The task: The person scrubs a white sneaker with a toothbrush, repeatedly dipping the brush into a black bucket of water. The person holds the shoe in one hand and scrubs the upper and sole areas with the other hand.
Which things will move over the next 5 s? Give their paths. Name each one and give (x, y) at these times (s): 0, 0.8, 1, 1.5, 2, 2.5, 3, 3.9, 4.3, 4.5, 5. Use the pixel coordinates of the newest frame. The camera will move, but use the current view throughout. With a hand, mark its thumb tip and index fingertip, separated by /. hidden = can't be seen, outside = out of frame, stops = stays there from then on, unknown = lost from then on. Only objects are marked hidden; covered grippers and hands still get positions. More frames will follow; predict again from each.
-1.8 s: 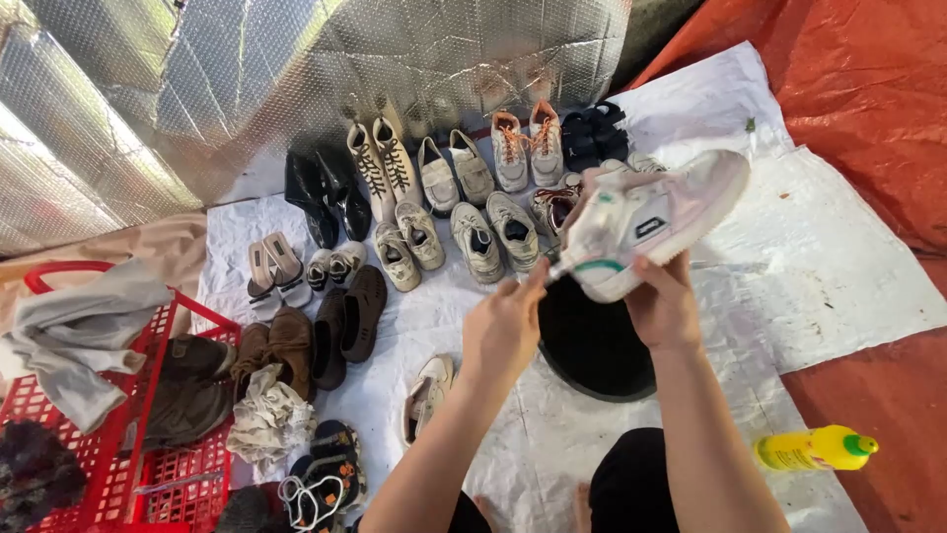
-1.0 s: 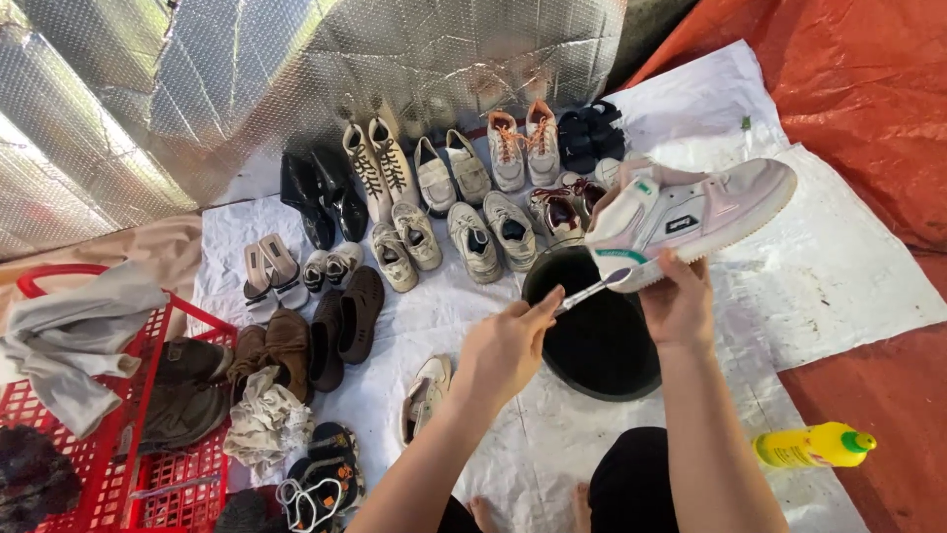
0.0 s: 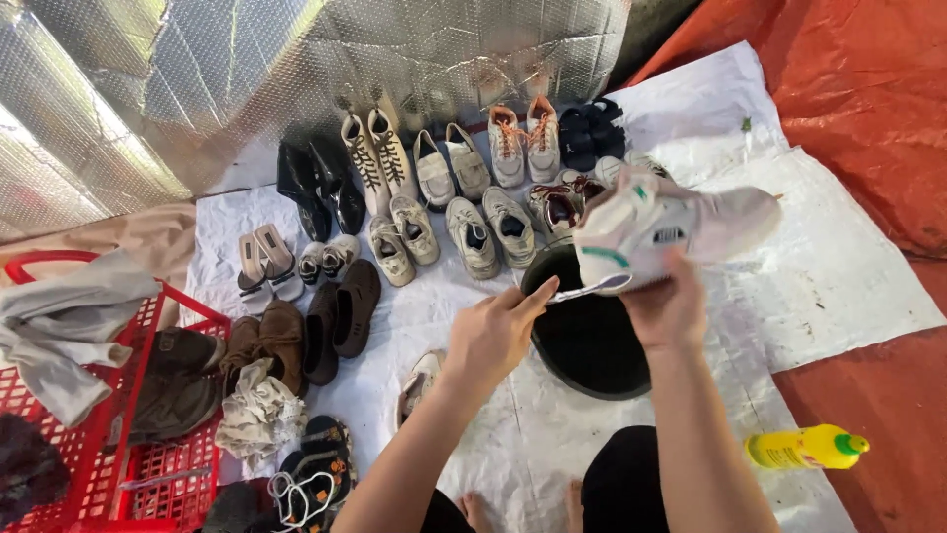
white sneaker with green trim: (669, 232) (685, 247) (688, 250) (710, 247) (684, 250) (655, 242) (656, 246) (681, 247) (669, 250) (645, 250) (663, 249)
white and purple toothbrush: (583, 292) (575, 280) (585, 271) (559, 266) (625, 291) (592, 291) (592, 292) (558, 277) (544, 279) (595, 293) (537, 278)
left hand: (530, 309)/(556, 281) (546, 307)/(562, 271) (541, 304)/(560, 270) (522, 308)/(536, 263) (579, 321)/(605, 287) (543, 294)/(570, 273) (543, 300)/(572, 277) (513, 293)/(537, 271) (503, 292)/(527, 273) (542, 300)/(567, 281) (495, 289)/(510, 274)
right hand: (676, 244)/(660, 241) (710, 253)/(672, 246) (715, 254)/(674, 247) (736, 251)/(704, 230) (699, 250)/(673, 240) (653, 238)/(650, 235) (662, 245)/(657, 241) (703, 236)/(675, 246) (718, 236)/(670, 238) (708, 220)/(647, 210) (709, 245)/(660, 241)

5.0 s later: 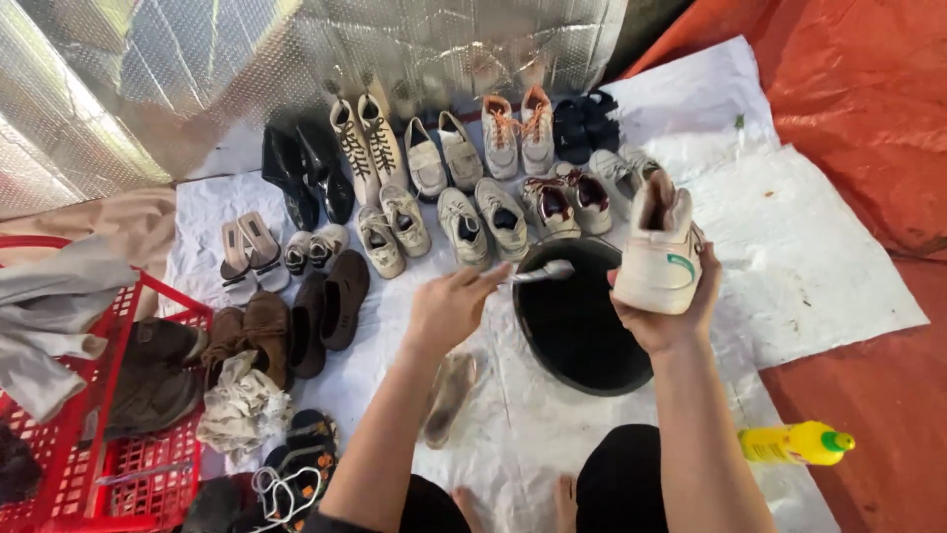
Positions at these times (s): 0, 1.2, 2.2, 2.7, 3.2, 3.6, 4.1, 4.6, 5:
white sneaker with green trim: (660, 249) (646, 252) (591, 235) (547, 265) (689, 240) (714, 222) (719, 230) (674, 229) (686, 229)
white and purple toothbrush: (533, 275) (466, 229) (472, 245) (495, 239) (535, 259) (540, 270) (548, 285) (622, 252) (601, 269)
left hand: (490, 286)/(505, 271) (482, 259)/(485, 280) (530, 264)/(516, 250) (550, 263)/(540, 254) (541, 285)/(532, 269) (566, 351)/(562, 352) (529, 324)/(532, 316) (568, 309)/(597, 259) (547, 324)/(575, 275)
right hand: (707, 245)/(657, 240) (701, 258)/(628, 232) (609, 255)/(611, 265) (592, 261)/(546, 266) (669, 249)/(680, 229) (686, 245)/(697, 221) (693, 243)/(701, 216) (642, 248)/(656, 222) (656, 247)/(672, 221)

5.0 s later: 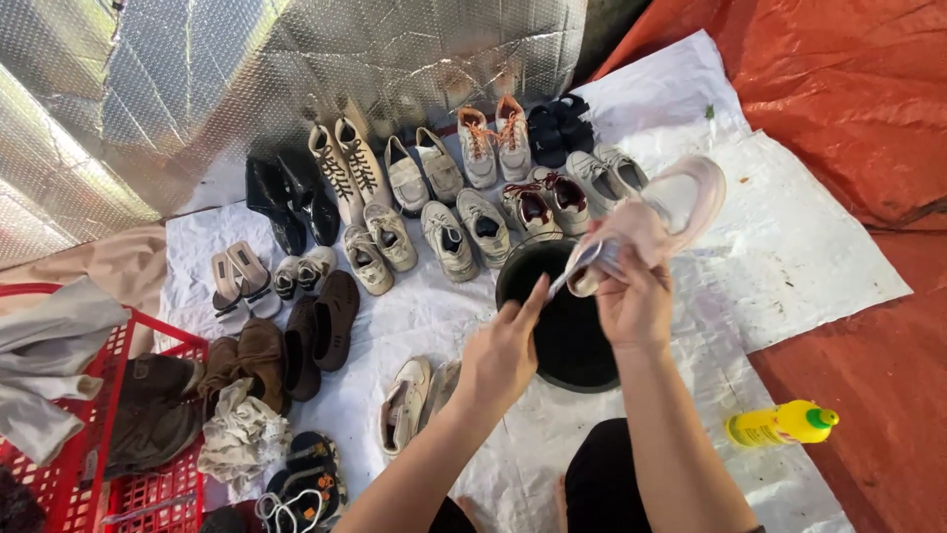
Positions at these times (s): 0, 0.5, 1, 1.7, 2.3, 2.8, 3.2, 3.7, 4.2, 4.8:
white sneaker with green trim: (648, 224) (619, 230) (627, 233) (650, 229) (621, 228) (613, 237) (620, 232) (615, 234) (592, 239) (602, 246)
white and purple toothbrush: (571, 269) (562, 259) (563, 266) (550, 294) (566, 267) (559, 326) (569, 355) (520, 289) (579, 251) (595, 299)
left hand: (525, 328)/(546, 278) (524, 315)/(543, 264) (528, 318)/(543, 276) (517, 344)/(537, 304) (522, 313)/(546, 271) (546, 338)/(542, 335) (545, 355)/(542, 368) (494, 323)/(508, 304) (545, 320)/(555, 259) (544, 366)/(572, 310)
right hand: (621, 244)/(635, 218) (589, 255)/(595, 229) (598, 254)/(606, 230) (628, 239)/(632, 216) (612, 249)/(615, 227) (610, 268)/(617, 228) (612, 277)/(622, 224) (603, 278)/(605, 232) (575, 284)/(565, 247) (653, 238)/(610, 217)

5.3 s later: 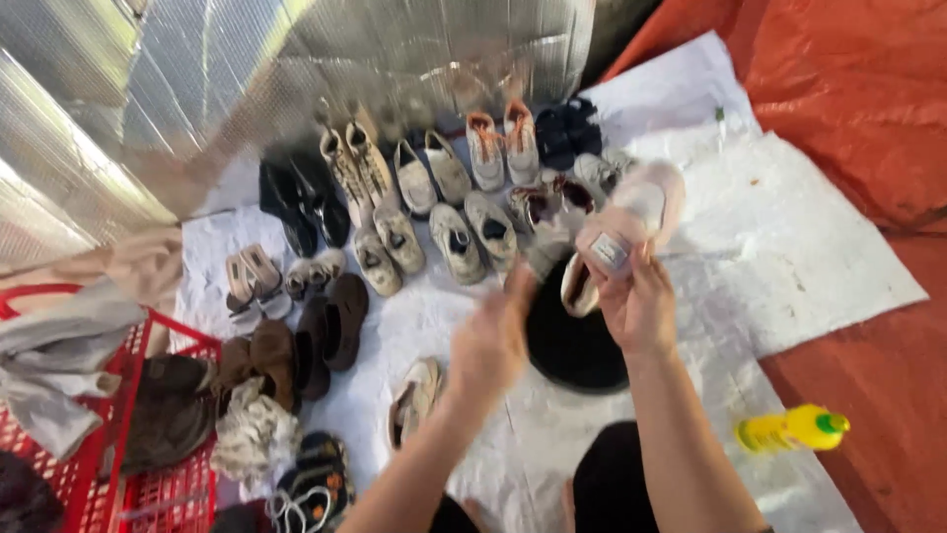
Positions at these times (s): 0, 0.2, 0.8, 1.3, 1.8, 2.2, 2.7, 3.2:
white sneaker with green trim: (624, 234) (618, 254) (574, 254) (551, 274) (529, 279) (497, 277) (507, 240) (490, 248)
white and purple toothbrush: (539, 255) (490, 249) (516, 275) (476, 245) (450, 252) (446, 265) (457, 275) (454, 295)
left hand: (514, 310)/(531, 267) (469, 312)/(483, 254) (548, 313)/(534, 277) (517, 293)/(507, 265) (484, 286)/(475, 267) (486, 289)/(470, 277) (487, 295)/(478, 296) (480, 299)/(471, 300)
right hand: (649, 236)/(622, 219) (641, 240)/(619, 233) (602, 258)/(575, 249) (555, 255)/(543, 276) (542, 308)/(560, 329) (519, 321)/(529, 326) (497, 283)/(541, 265) (525, 267)/(541, 252)

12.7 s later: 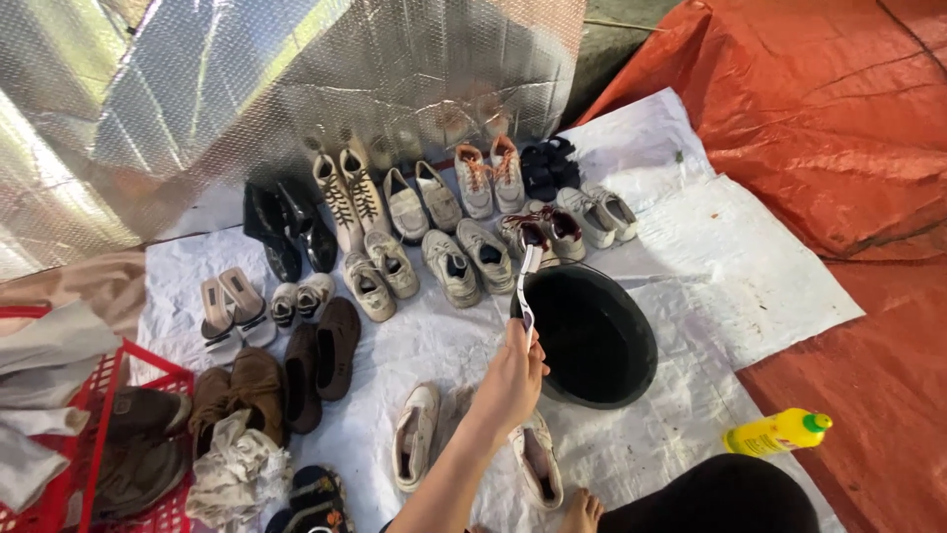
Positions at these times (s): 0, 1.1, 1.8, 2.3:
white sneaker with green trim: (536, 459) (541, 442) (650, 288) (705, 307)
white and purple toothbrush: (524, 296) (468, 296) (411, 295) (564, 334)
left hand: (534, 342)/(539, 349) (496, 337)/(484, 348) (461, 325)/(454, 321) (539, 342)/(538, 343)
right hand: (575, 499)/(585, 481) (564, 474)/(564, 466) (694, 360)/(678, 328) (704, 390)/(705, 351)

